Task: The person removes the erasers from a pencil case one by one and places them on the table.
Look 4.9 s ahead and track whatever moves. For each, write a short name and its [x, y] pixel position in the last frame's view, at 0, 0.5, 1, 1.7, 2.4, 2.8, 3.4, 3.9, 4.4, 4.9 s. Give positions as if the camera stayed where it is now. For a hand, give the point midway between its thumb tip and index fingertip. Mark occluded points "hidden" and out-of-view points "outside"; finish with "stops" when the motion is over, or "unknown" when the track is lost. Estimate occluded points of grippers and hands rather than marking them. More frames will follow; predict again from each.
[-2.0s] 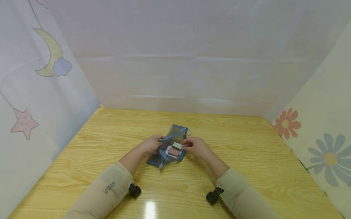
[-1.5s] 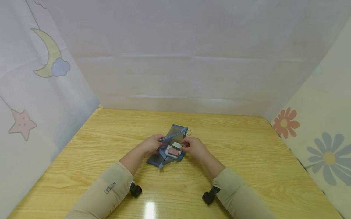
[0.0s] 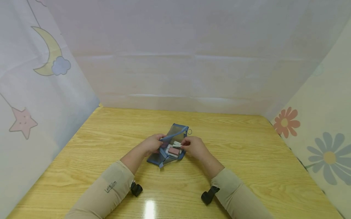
small green patterned eraser: [177, 145] [178, 146] [186, 142] [202, 141] [206, 145] stops
right hand: [185, 148] [186, 147] [193, 142] [211, 142] [215, 144] [216, 144] [216, 144] [217, 144] [212, 142] [200, 143]

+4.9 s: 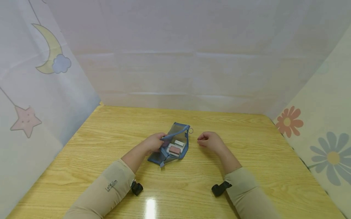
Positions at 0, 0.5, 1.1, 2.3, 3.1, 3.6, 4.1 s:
slim white eraser: [179, 143] [179, 143] [179, 143] [180, 143] [183, 141] [191, 141] [198, 141]
right hand: [202, 142] [191, 144] [186, 145] [186, 146] [190, 144] [199, 144] [206, 143]

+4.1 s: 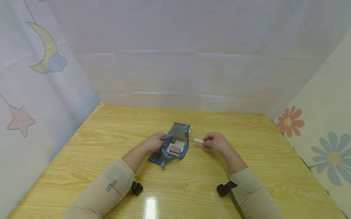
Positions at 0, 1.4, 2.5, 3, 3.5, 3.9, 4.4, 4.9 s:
slim white eraser: [199, 141] [205, 145] stops
right hand: [207, 143] [213, 148] [213, 144] [197, 145] [187, 148] [183, 150] stops

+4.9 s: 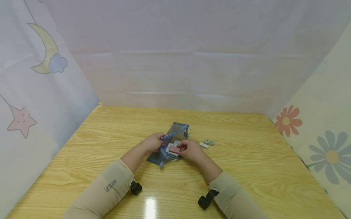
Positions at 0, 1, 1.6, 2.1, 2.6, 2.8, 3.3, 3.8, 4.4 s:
pink eraser: [174, 149] [179, 146] [191, 141] [203, 140] [211, 138] [214, 138] [219, 140] stops
right hand: [181, 152] [186, 148] [198, 143] [210, 141] [218, 139] [221, 139] [226, 141] [227, 143] [226, 144]

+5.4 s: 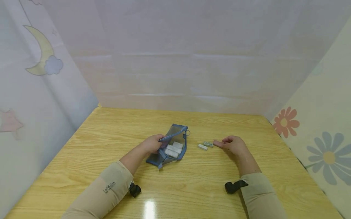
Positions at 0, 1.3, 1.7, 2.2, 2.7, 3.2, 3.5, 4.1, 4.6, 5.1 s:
wide grey-white eraser: [178, 145] [178, 145] [178, 145] [178, 145] [178, 145] [178, 145] [177, 146] [177, 146] [179, 144] [186, 144]
right hand: [225, 143] [204, 140] [193, 143] [188, 145] [186, 147] [185, 147] [185, 147] [185, 146] [186, 145] [194, 144]

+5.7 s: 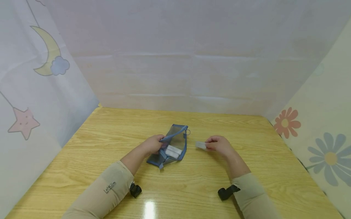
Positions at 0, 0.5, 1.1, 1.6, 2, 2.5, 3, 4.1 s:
wide grey-white eraser: [201, 145] [209, 147] [213, 150] stops
right hand: [209, 144] [218, 147] [221, 150] [221, 150] [221, 149] [221, 149] [220, 145] [192, 147]

